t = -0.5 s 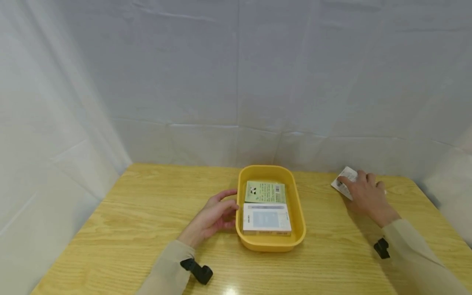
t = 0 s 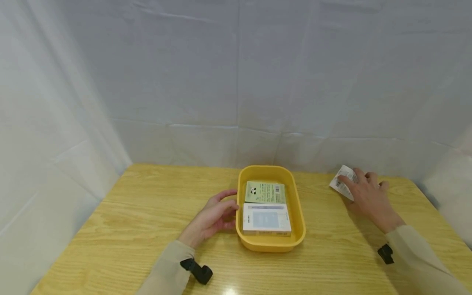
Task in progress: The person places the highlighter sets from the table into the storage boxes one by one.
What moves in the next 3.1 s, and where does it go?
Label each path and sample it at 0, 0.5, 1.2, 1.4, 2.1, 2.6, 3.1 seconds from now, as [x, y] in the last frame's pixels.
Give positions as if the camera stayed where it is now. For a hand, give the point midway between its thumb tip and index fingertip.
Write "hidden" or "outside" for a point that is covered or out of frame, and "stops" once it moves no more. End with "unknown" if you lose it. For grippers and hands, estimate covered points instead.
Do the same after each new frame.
white highlighter set box: [346, 183] [343, 182] [333, 180] [329, 180] [321, 179] [315, 180] [308, 181]
right hand: [334, 188] [332, 188] [323, 187] [320, 187] [311, 186] [304, 186] [298, 188]

